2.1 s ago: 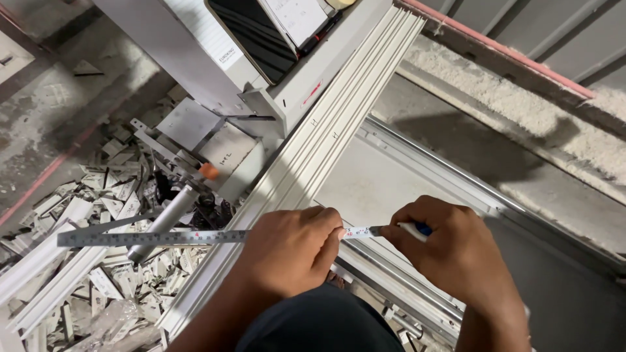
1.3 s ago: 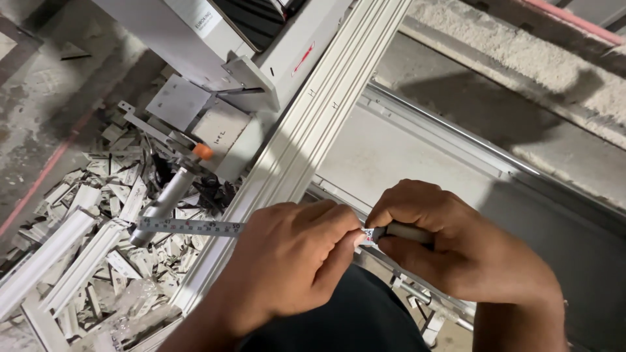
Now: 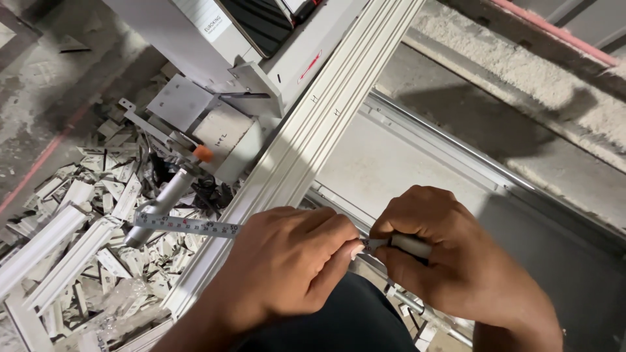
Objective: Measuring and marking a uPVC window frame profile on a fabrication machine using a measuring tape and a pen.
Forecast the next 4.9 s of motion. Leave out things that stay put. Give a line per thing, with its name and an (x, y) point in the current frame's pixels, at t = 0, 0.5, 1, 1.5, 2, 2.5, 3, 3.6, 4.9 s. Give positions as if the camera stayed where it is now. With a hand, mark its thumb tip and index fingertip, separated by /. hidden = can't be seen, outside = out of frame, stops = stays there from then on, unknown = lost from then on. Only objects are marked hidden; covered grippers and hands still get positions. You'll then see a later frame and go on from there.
left hand: (357, 245)/(340, 245) (356, 245)/(340, 247) (350, 255)/(341, 247) (353, 259)/(335, 255) (355, 256)/(342, 254) (364, 268)/(351, 245) (360, 264)/(358, 234) (363, 265)/(360, 236) (362, 269)/(357, 240)
right hand: (382, 260)/(377, 239) (386, 262)/(374, 246) (381, 260)/(382, 243) (389, 260)/(380, 252) (386, 260)/(383, 249) (380, 266)/(383, 252) (376, 263)/(380, 247) (373, 265)/(381, 253) (377, 267)/(387, 259)

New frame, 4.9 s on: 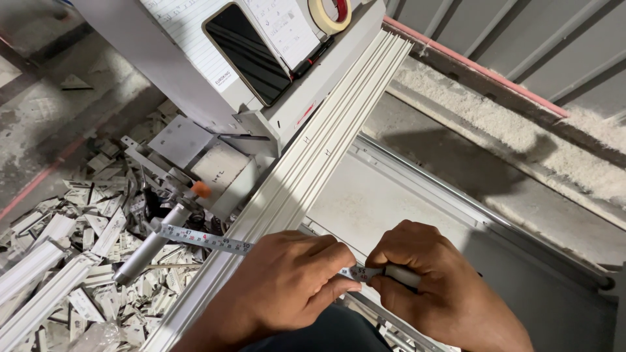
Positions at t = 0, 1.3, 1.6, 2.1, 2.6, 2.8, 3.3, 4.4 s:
steel measuring tape: (230, 245) (231, 246) (231, 244) (230, 245) (235, 244) (241, 241) (242, 226) hidden
white and blue pen: (401, 276) (400, 276) (401, 276) (400, 275) (399, 273) (395, 270) (394, 268) (346, 189)
left hand: (357, 287)/(352, 260) (358, 286)/(343, 266) (356, 284)/(353, 259) (355, 284)/(348, 264) (355, 279)/(344, 271) (356, 270)/(348, 268) (351, 267)/(341, 266) (286, 248)/(276, 230)
right hand: (370, 287)/(378, 279) (369, 288)/(376, 279) (374, 285)/(374, 274) (374, 286)/(374, 272) (373, 276)/(376, 270) (370, 273)/(375, 266) (371, 269)/(377, 269) (330, 205)/(342, 179)

